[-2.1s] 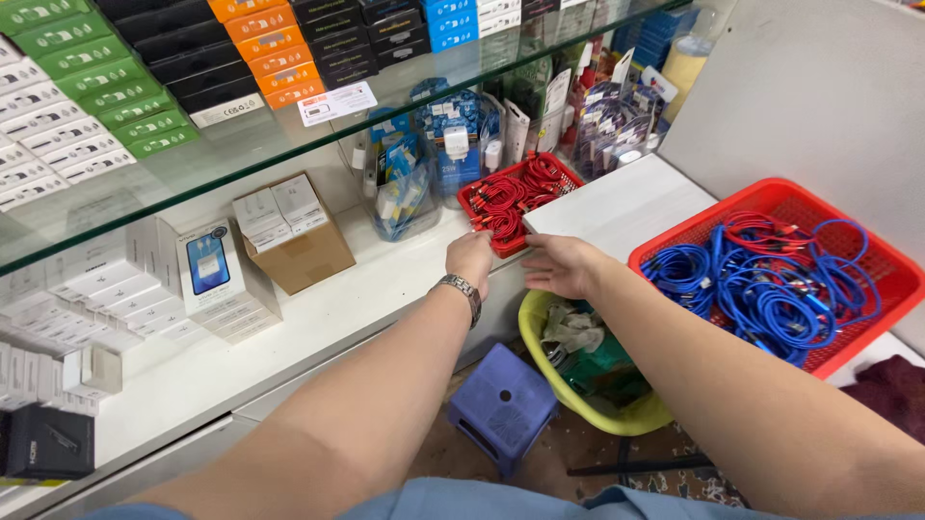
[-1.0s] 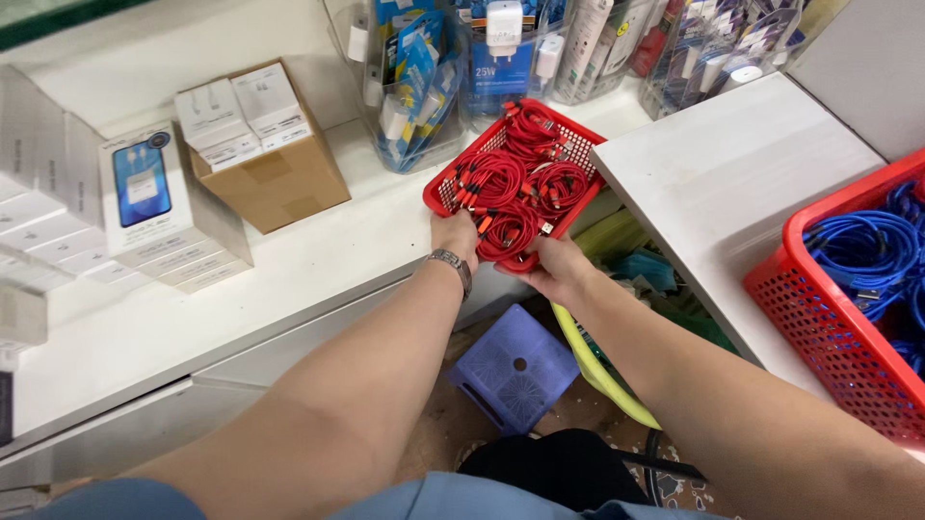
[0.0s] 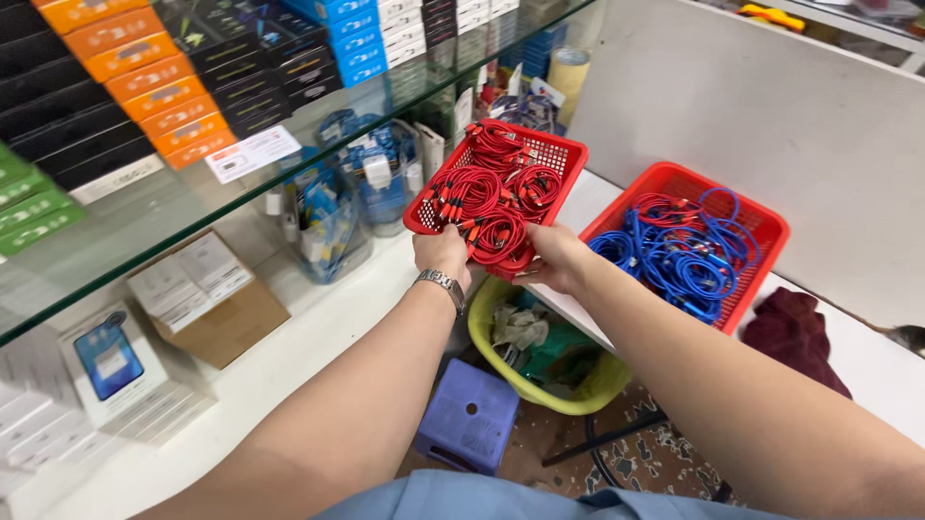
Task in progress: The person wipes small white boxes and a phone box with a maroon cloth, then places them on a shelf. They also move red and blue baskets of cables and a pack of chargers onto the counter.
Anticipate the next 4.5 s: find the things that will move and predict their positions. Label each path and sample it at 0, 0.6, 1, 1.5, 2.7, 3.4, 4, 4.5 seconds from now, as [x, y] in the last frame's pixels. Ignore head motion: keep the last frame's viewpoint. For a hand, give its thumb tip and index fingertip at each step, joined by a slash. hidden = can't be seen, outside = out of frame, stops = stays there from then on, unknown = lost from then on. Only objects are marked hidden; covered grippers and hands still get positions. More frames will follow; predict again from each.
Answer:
small red basket of red cables: [496, 196] [732, 199] outside outside outside outside [868, 262] [741, 212]
left hand: [453, 224]/[437, 224] [687, 218]/[632, 218] [918, 403]/[866, 382] outside outside outside [764, 250]/[768, 235] [668, 201]/[674, 186]
right hand: [522, 228]/[510, 227] [806, 253]/[775, 245] outside outside outside outside outside [799, 251]/[786, 239]

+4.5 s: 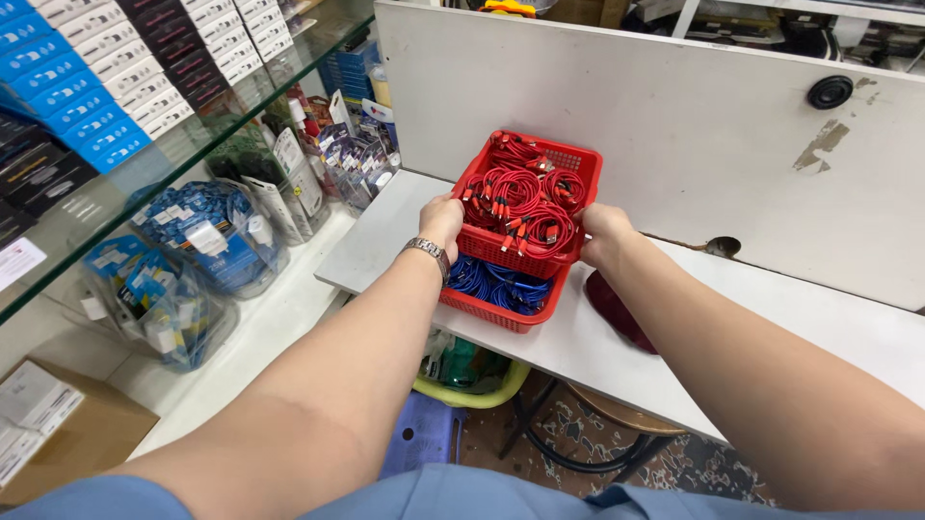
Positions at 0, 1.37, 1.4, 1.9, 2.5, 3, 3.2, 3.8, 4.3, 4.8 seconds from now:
small red basket of red cables: [525, 199] [535, 215] stops
clear plastic tub of packaged chargers: [156, 303] [156, 303] [156, 303] [167, 308] [183, 321] [269, 373] [318, 383] [522, 403] [797, 381] [811, 316]
left hand: [461, 209]/[465, 193] [303, 334]/[309, 334] [289, 337]/[296, 336] [119, 337]/[119, 345] [152, 343]/[155, 341] [243, 408]/[241, 410] [291, 420]/[283, 418] [519, 436]/[481, 409] [812, 381]/[751, 371] [715, 305]/[686, 300]
right hand: [577, 219]/[567, 212] [326, 336]/[318, 327] [314, 340]/[308, 330] [176, 296]/[190, 290] [167, 292]/[195, 286] [296, 344]/[296, 324] [365, 363]/[354, 339] [606, 387]/[581, 357] [914, 350]/[857, 316] [915, 270]/[866, 251]

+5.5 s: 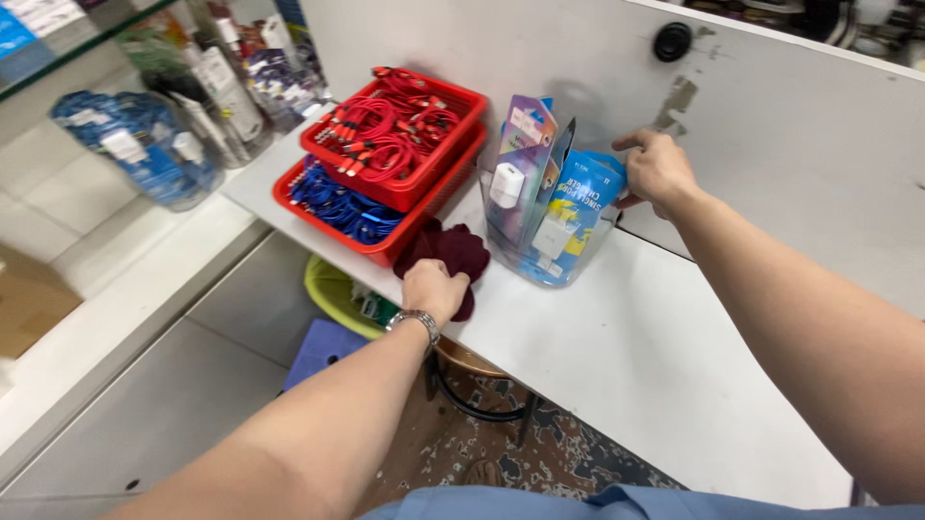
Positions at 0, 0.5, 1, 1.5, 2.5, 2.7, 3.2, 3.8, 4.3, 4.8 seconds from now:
clear plastic tub of packaged chargers: [549, 205] [483, 167] [483, 167] [483, 167] hidden hidden hidden hidden hidden hidden
maroon cloth: [448, 260] [444, 267] [462, 272] [266, 320] [118, 238] [130, 220] [107, 218] [34, 257] [38, 339] [68, 302]
left hand: [462, 279]/[449, 287] [441, 257]/[436, 275] [444, 257]/[446, 264] [168, 343]/[198, 335] [34, 279]/[59, 289] [39, 268]/[54, 271] [23, 267]/[3, 277] outside outside outside
right hand: [638, 156]/[615, 148] [542, 185]/[538, 198] [460, 247]/[461, 252] [275, 310]/[276, 302] [52, 208]/[64, 212] [65, 203]/[121, 173] [47, 228]/[38, 193] outside [15, 360]/outside [54, 325]/[5, 314]

